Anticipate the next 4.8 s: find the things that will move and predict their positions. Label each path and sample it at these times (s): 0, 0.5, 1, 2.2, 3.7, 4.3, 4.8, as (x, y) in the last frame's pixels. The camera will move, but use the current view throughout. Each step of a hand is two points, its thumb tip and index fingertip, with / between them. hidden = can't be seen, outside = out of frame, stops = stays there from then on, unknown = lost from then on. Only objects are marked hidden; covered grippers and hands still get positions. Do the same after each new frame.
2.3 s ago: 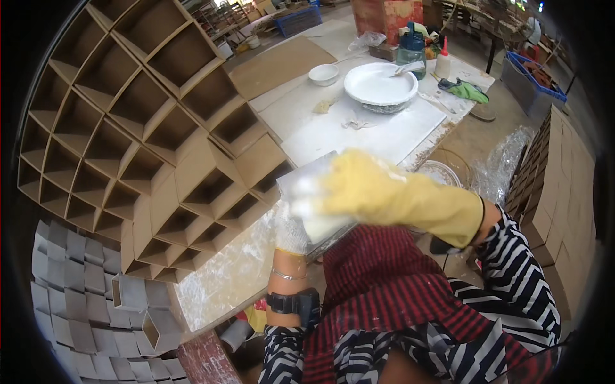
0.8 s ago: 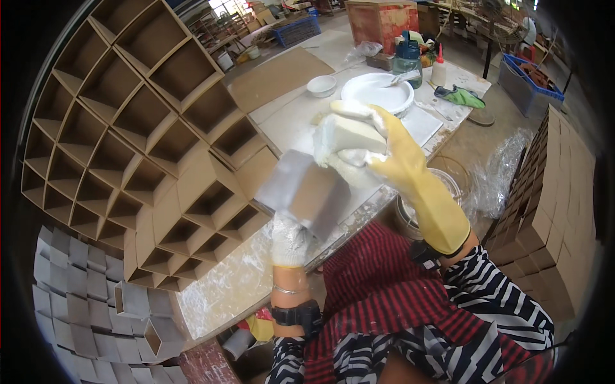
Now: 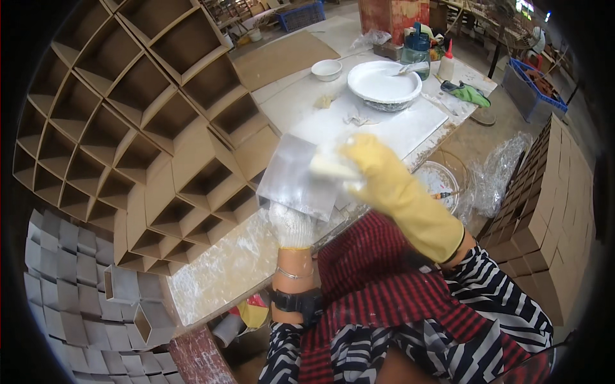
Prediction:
white-painted square box: (300, 178) (294, 175) (319, 192) (332, 194) (333, 199) (296, 179) (311, 188)
paint-soaked sponge: (332, 166) (321, 205) (316, 168) (330, 153) (316, 159) (369, 164) (322, 142)
left hand: (271, 182)/(287, 163) (275, 182)/(285, 164) (291, 191)/(302, 179) (313, 177)/(325, 167) (311, 192)/(317, 182) (275, 192)/(291, 171) (284, 186)/(296, 169)
right hand: (341, 181)/(332, 152) (338, 203)/(316, 180) (320, 186)/(303, 157) (334, 165)/(314, 120) (329, 155)/(299, 143) (383, 181)/(355, 148) (353, 150)/(305, 107)

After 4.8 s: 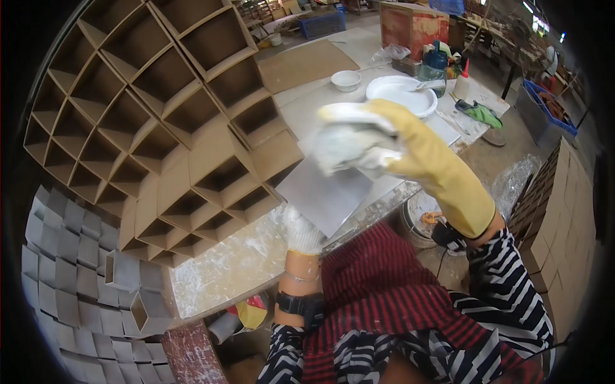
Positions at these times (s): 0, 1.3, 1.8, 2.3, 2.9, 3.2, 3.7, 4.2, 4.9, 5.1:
white-painted square box: (324, 195) (322, 200) (320, 188) (309, 194) (318, 192) (337, 202) (318, 204) (307, 191) (334, 225) (316, 196)
paint-soaked sponge: (344, 149) (333, 174) (337, 236) (341, 207) (328, 230) (350, 131) (348, 189) (321, 229) (315, 201) (342, 252)
left hand: (298, 190)/(311, 175) (325, 184)/(337, 166) (286, 179)/(310, 166) (301, 187)/(320, 176) (307, 204)/(319, 195) (298, 204)/(311, 189) (303, 185)/(322, 171) (297, 200)/(312, 190) (330, 206)/(325, 195) (292, 190)/(309, 179)
right hand: (370, 160)/(332, 116) (342, 181)/(317, 163) (356, 257)/(332, 258) (365, 216)/(329, 216) (351, 227)/(316, 226) (354, 145)/(326, 109) (359, 183)/(331, 148) (330, 233)/(301, 225) (325, 205)/(305, 199) (349, 237)/(327, 236)

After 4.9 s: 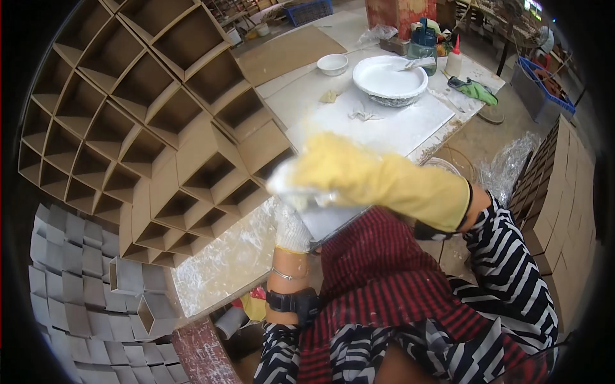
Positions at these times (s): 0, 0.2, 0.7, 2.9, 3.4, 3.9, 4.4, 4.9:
white-painted square box: (327, 213) (307, 185) (311, 204) (309, 208) (279, 205) (278, 212) (272, 210) (267, 233)
paint-soaked sponge: (300, 192) (330, 244) (318, 115) (288, 183) (323, 200) (329, 214) (347, 142) (315, 177)
left hand: (322, 194)/(317, 183) (282, 180)/(298, 169) (295, 203)/(303, 185) (312, 222)/(302, 195) (273, 206)/(273, 190) (265, 202)/(267, 189) (297, 235)/(294, 213) (292, 251)/(292, 226)
right hand: (311, 196)/(289, 191) (337, 228)/(313, 229) (344, 121)/(305, 89) (308, 190)/(275, 180) (343, 191)/(305, 185) (347, 220)/(313, 207) (354, 154)/(336, 112) (320, 185)/(296, 150)

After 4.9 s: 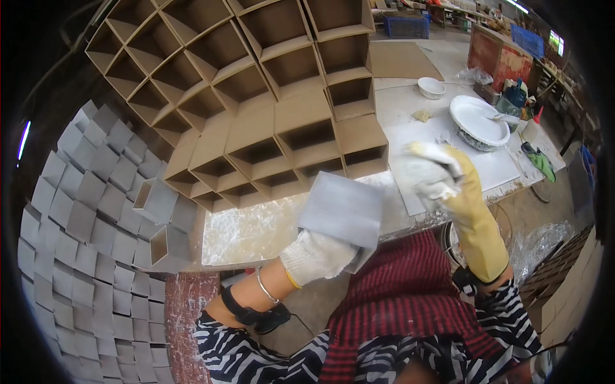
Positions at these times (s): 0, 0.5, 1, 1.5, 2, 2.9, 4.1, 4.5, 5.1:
white-painted square box: (343, 213) (360, 237) (330, 212) (268, 206) (247, 206) (146, 257) (154, 239) (152, 239) (148, 239)
paint-soaked sponge: (423, 178) (337, 160) (398, 247) (423, 204) (428, 198) (404, 197) (408, 199) (409, 194) (410, 187)
left hand: (359, 239)/(369, 215) (363, 267)/(382, 251) (353, 253)/(363, 218) (287, 213)/(273, 195) (216, 220)/(225, 199) (126, 236)/(136, 243) (140, 225)/(141, 232) (180, 215)/(171, 198) (299, 260)/(363, 234)
right hand: (423, 187)/(417, 148) (350, 168)/(318, 148) (412, 249)/(388, 234) (441, 194)/(424, 163) (440, 182)/(431, 164) (416, 185)/(413, 166) (414, 186)/(413, 168) unknown

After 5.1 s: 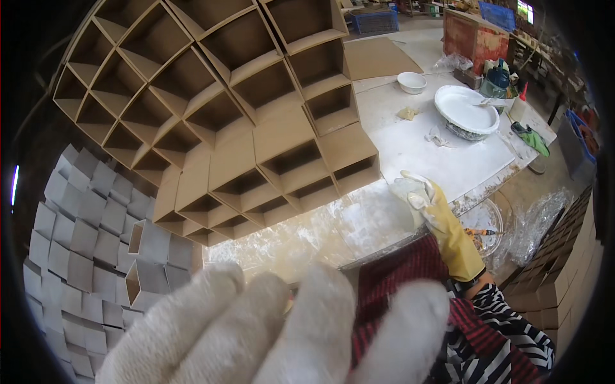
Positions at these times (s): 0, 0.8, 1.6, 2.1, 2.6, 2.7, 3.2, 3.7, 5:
paint-soaked sponge: (408, 197) (420, 195) (465, 133) (424, 166) (403, 162) (398, 181) (405, 210) (414, 202) (423, 129)
brown square box: (350, 156) (350, 156) (422, 187) (409, 193) (411, 196) (409, 200) (410, 193) (408, 191) (417, 191)
left hand: (307, 326)/(374, 302) (343, 154)/(341, 157) (381, 183)/(397, 173) (377, 189)/(383, 177) (378, 187)/(384, 178) (379, 187)/(384, 177) (382, 190)/(386, 180) (381, 186)/(384, 178) (381, 185)/(387, 176)
right hand: (413, 197)/(405, 175) (439, 177)/(420, 165) (463, 139)/(470, 108) (433, 181)/(428, 144) (414, 168)/(409, 150) (413, 182)/(404, 167) (422, 205)/(404, 192) (430, 204)/(405, 195) (420, 142)/(415, 127)

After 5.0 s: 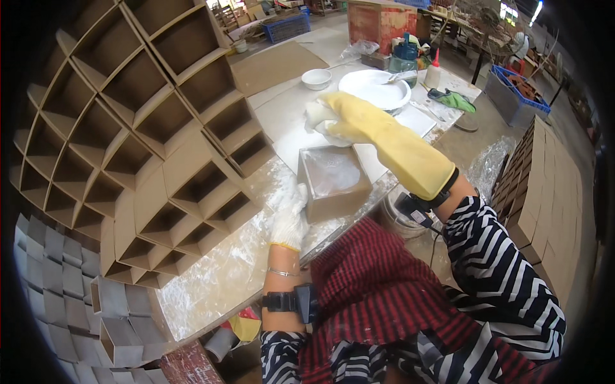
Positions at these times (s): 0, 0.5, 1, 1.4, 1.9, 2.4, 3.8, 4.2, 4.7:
paint-soaked sponge: (322, 119) (355, 138) (348, 136) (349, 140) (351, 200) (338, 225) (364, 185) stops
brown square box: (333, 180) (336, 180) (335, 183) (312, 178) (310, 185) (307, 186) (319, 184) (320, 181) (318, 169)
left hand: (296, 184)/(302, 174) (310, 180)/(306, 169) (299, 182)/(305, 174) (281, 181)/(283, 175) (277, 198)/(281, 188) (274, 205)/(276, 192) (288, 194)/(289, 189) (289, 184)/(290, 178) (287, 162)/(291, 160)
right hand: (321, 132)/(315, 119) (364, 147)/(356, 129) (356, 150)/(347, 129) (354, 147)/(351, 129) (363, 206)/(355, 197) (354, 219)/(347, 211) (376, 193)/(365, 184) (374, 185)/(368, 175) (361, 184)/(367, 176)

